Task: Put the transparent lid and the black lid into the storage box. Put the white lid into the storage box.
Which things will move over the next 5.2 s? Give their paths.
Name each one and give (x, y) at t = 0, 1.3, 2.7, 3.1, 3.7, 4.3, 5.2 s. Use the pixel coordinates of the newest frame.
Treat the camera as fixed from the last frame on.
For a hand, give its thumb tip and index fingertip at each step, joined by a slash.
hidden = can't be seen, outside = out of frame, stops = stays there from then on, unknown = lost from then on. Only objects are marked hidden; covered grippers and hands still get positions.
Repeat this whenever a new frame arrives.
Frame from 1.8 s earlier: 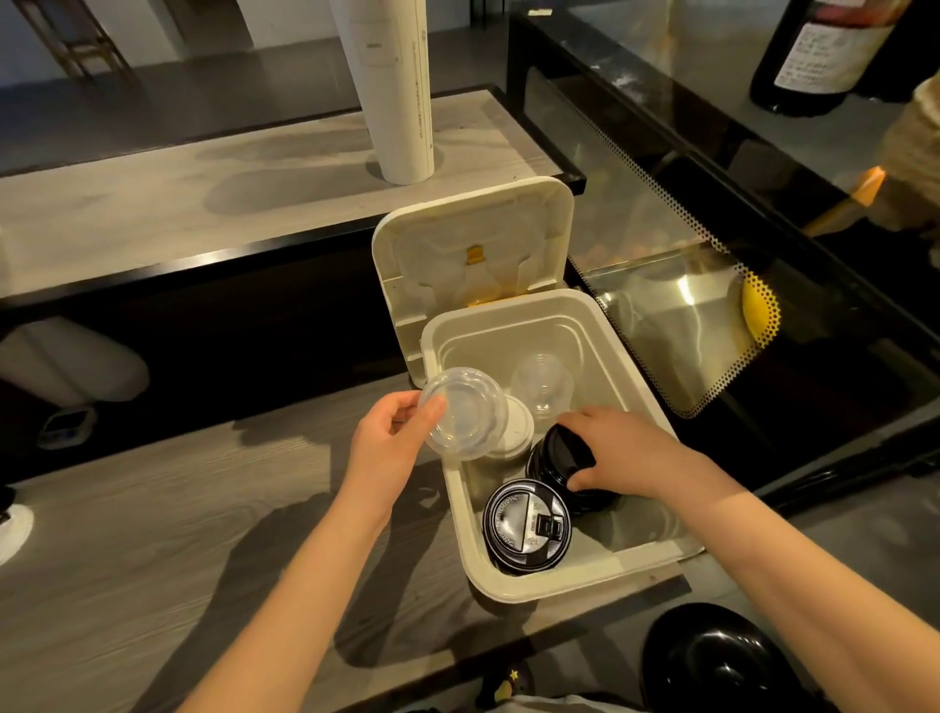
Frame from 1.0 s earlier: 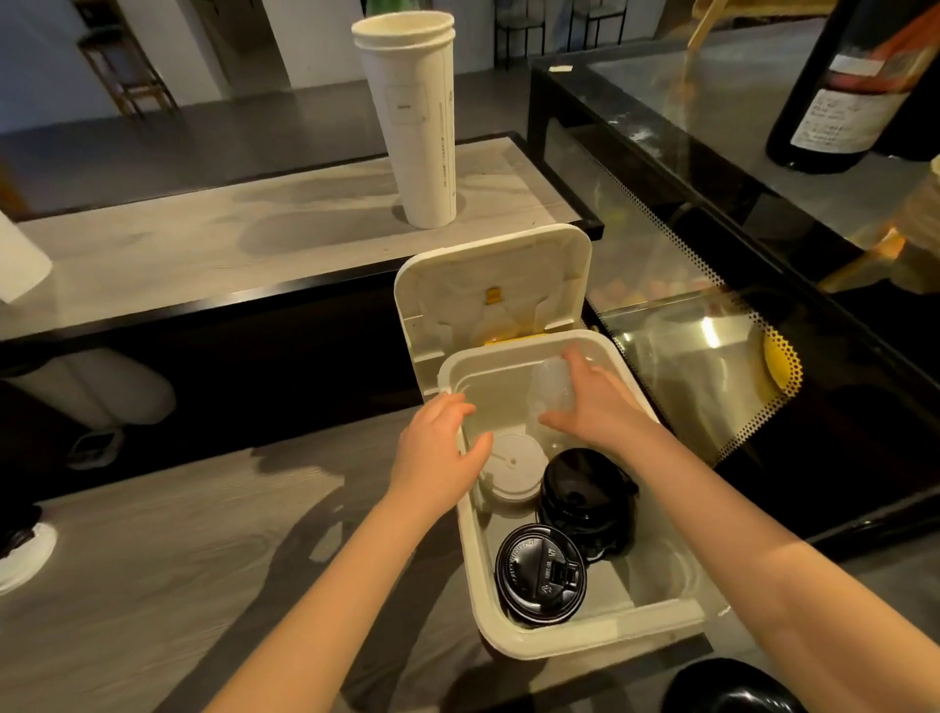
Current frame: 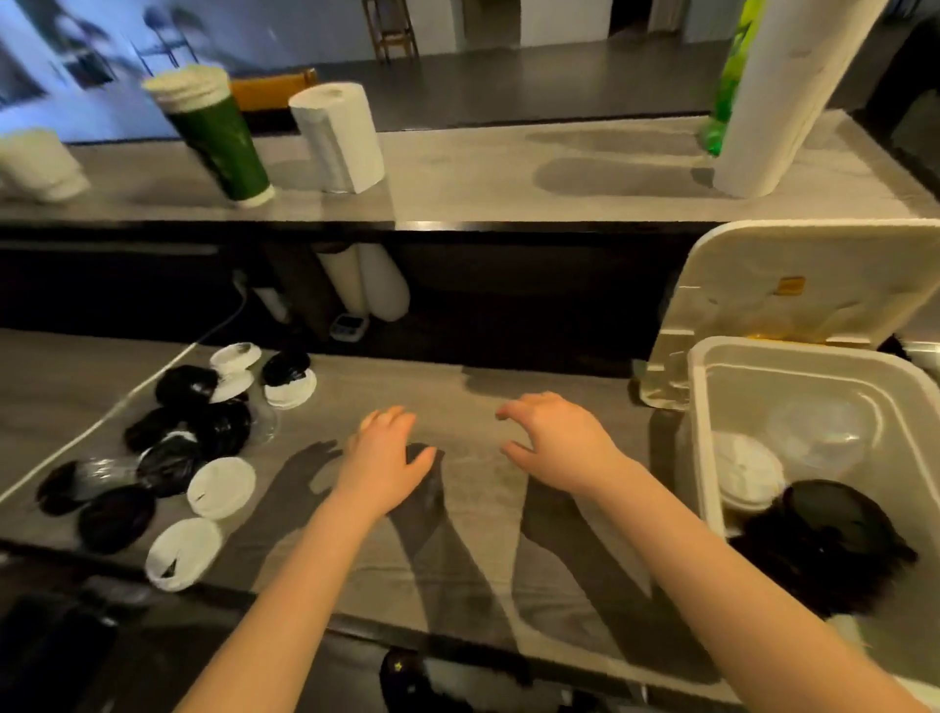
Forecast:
white cup lid: (184, 553) (122, 471) (240, 427) (329, 413) (708, 416) (741, 458) (742, 465)
white cup lid: (222, 487) hidden (181, 476) (221, 396) (536, 373) (679, 419) (706, 414)
left hand: (433, 441)/(415, 404) (189, 499)/(162, 435) (232, 503)/(207, 454) (293, 433)/(268, 359) (570, 422)/(540, 327) (680, 462)/(635, 374) (705, 455)/(658, 375)
right hand: (495, 433)/(491, 400) (184, 456)/(191, 449) (293, 424)/(292, 400) (380, 410)/(381, 384) (703, 426)/(739, 377) (728, 467)/(734, 419) (790, 502)/(811, 491)

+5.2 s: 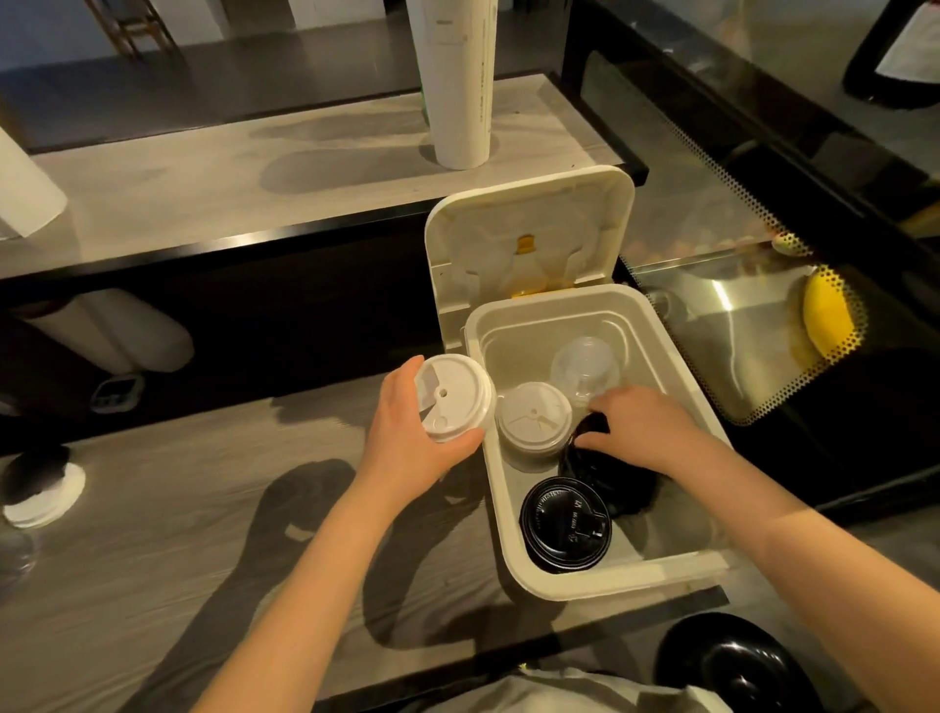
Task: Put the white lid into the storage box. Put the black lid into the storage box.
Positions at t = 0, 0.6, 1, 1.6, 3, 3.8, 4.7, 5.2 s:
white cup lid: (451, 395) (458, 379) (448, 376) (528, 366) (544, 406) (413, 442) hidden hidden
left hand: (483, 426)/(431, 360) (486, 411)/(440, 356) (479, 408)/(431, 353) (537, 404)/(519, 326) (543, 419)/(528, 361) (42, 508)/(19, 468) outside outside
right hand: (571, 437)/(590, 419) (554, 429)/(526, 392) (554, 440)/(527, 396) (578, 375)/(559, 335) (580, 368)/(574, 332) (116, 476)/(123, 423) outside outside

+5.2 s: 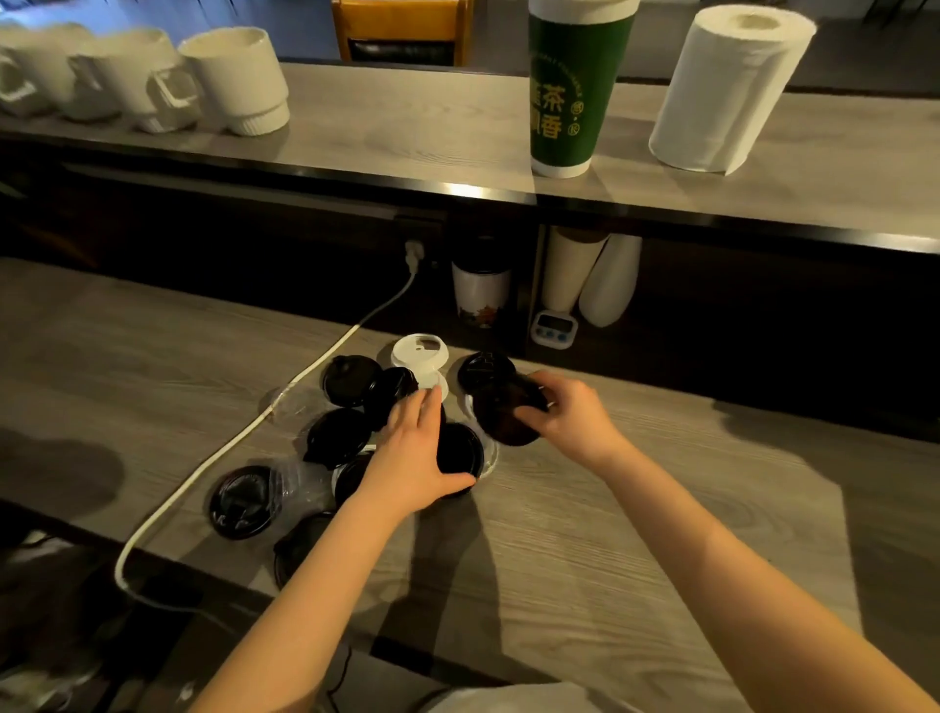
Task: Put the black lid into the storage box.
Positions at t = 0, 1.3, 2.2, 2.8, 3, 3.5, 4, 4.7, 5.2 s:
flat black cup lid: (510, 409) (492, 450) (320, 414) hidden hidden hidden hidden hidden hidden
black cup lid with tab: (354, 479) (354, 479) (377, 486) (425, 415) (428, 421) (434, 406) (420, 397) hidden hidden
black cup lid with tab: (485, 370) (485, 370) (485, 370) (485, 370) (485, 370) (486, 373) (494, 374) (458, 412) (455, 416)
left hand: (475, 472)/(435, 376) (492, 457)/(465, 411) (317, 419)/(303, 411) (388, 397)/(393, 387) (415, 414)/(409, 390) (430, 415)/(418, 386) (417, 402)/(397, 373) (437, 408)/(440, 383) (440, 416)/(439, 400)
right hand: (515, 409)/(514, 381) (510, 427)/(499, 412) (387, 483)/(408, 457) (443, 409)/(447, 395) (447, 417)/(451, 405) (495, 370)/(501, 369) (500, 366)/(521, 361) (472, 404)/(492, 392) (469, 402)/(470, 388)

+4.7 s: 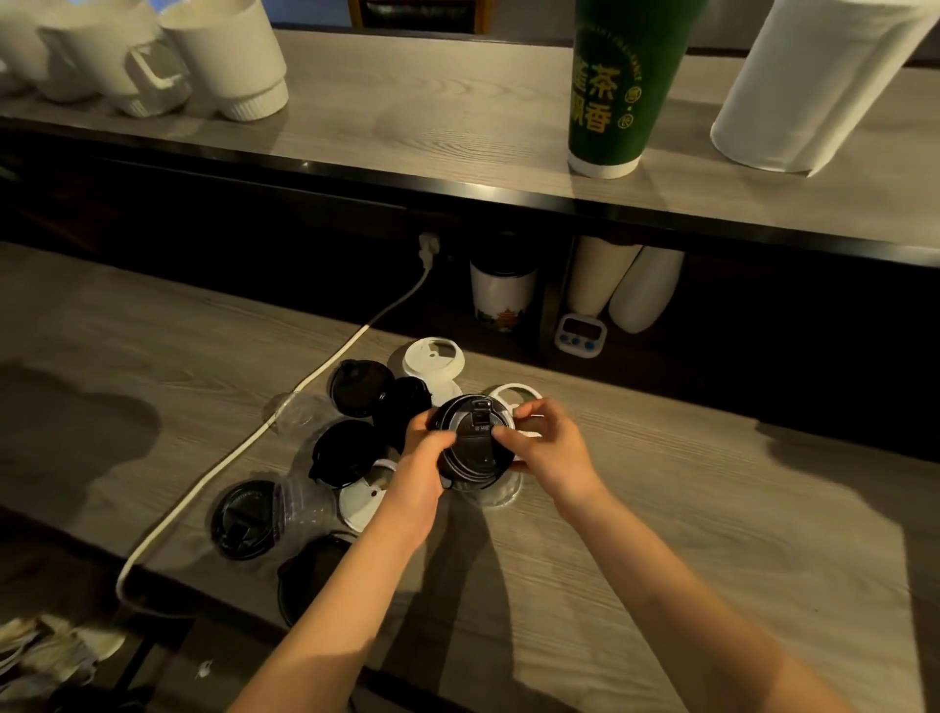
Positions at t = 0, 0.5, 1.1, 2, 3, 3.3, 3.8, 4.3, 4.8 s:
black cup lid with tab: (474, 435) (471, 443) (726, 477) outside outside outside outside outside outside
left hand: (452, 434)/(456, 404) (455, 444)/(454, 426) (686, 454)/(704, 437) outside outside outside outside outside outside
right hand: (490, 430)/(513, 417) (487, 430)/(488, 412) (707, 541)/(729, 415) outside outside outside outside outside outside

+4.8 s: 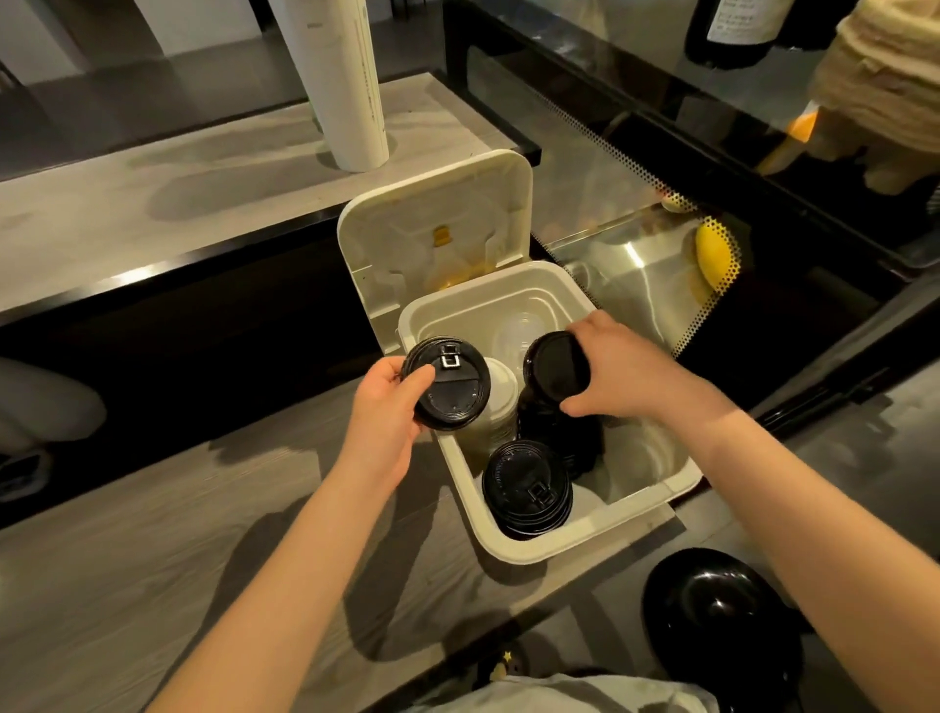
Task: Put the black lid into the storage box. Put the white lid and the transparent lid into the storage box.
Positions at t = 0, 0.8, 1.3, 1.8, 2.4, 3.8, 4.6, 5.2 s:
flat black cup lid: (560, 369) (553, 409) (551, 411) (560, 411) stops
black cup lid with tab: (446, 382) (529, 468) (534, 486) stops
white cup lid: outside outside outside outside outside outside outside (135, 436)
transparent plastic lid: outside outside outside outside outside outside outside (211, 404)
left hand: (433, 368)/(433, 363) (528, 430)/(501, 420) (537, 491)/(515, 442) (518, 427)/(497, 394) (118, 511)/(92, 474) outside outside (129, 478)/(63, 385)
right hand: (560, 409)/(567, 344) (560, 443)/(569, 401) (552, 434)/(539, 375) (532, 401)/(533, 345) (188, 475)/(189, 427) outside outside (192, 409)/(235, 361)

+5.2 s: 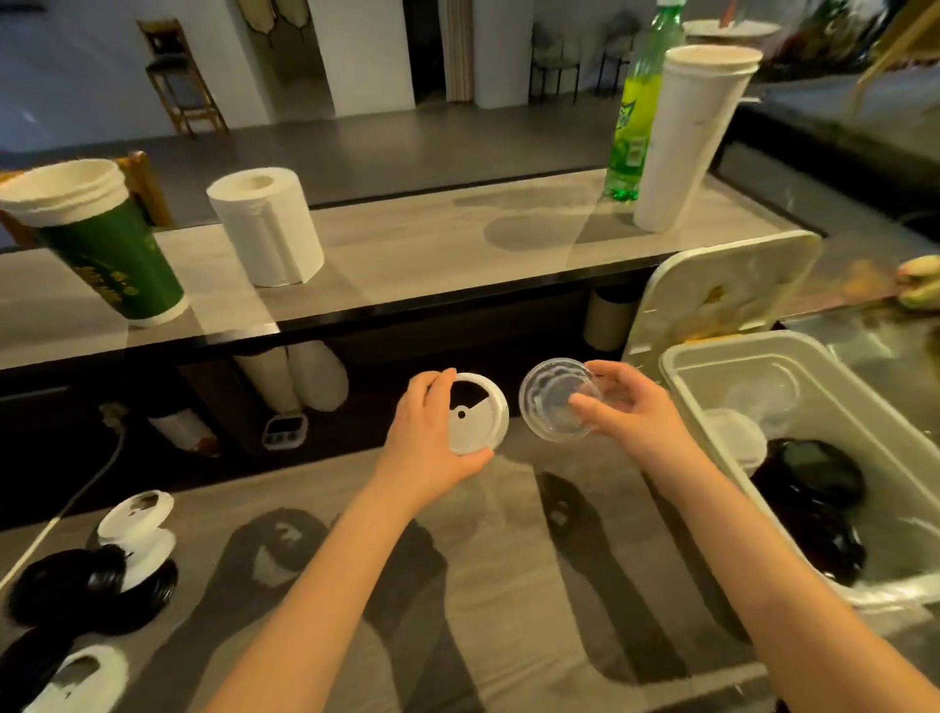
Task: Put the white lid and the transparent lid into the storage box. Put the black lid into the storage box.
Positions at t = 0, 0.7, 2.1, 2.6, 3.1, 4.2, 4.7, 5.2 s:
white cup lid: (470, 413) (717, 381) (749, 436) (749, 435) (749, 435) hidden hidden hidden
transparent plastic lid: (560, 398) (808, 377) (785, 394) (794, 397) (794, 397) hidden hidden hidden
black cup lid: (26, 665) (26, 665) (26, 665) (26, 665) (26, 665) (36, 651) (57, 648) (46, 600)
black cup lid: (96, 575) (96, 575) (96, 575) (96, 575) (96, 575) (96, 575) (111, 582) (102, 554)
left hand: (496, 445)/(453, 361) (730, 415)/(679, 339) (758, 463)/(729, 411) (746, 404)/(724, 356) (501, 481)/(459, 446) (42, 666)/(20, 644) (67, 658)/(38, 640) (61, 619)/outside
right hand: (565, 398)/(580, 367) (788, 377)/(798, 353) (779, 404)/(776, 368) (774, 378)/(767, 344) (582, 451)/(561, 405) (143, 603)/(146, 552) (102, 621)/(92, 573) (85, 598)/(89, 534)

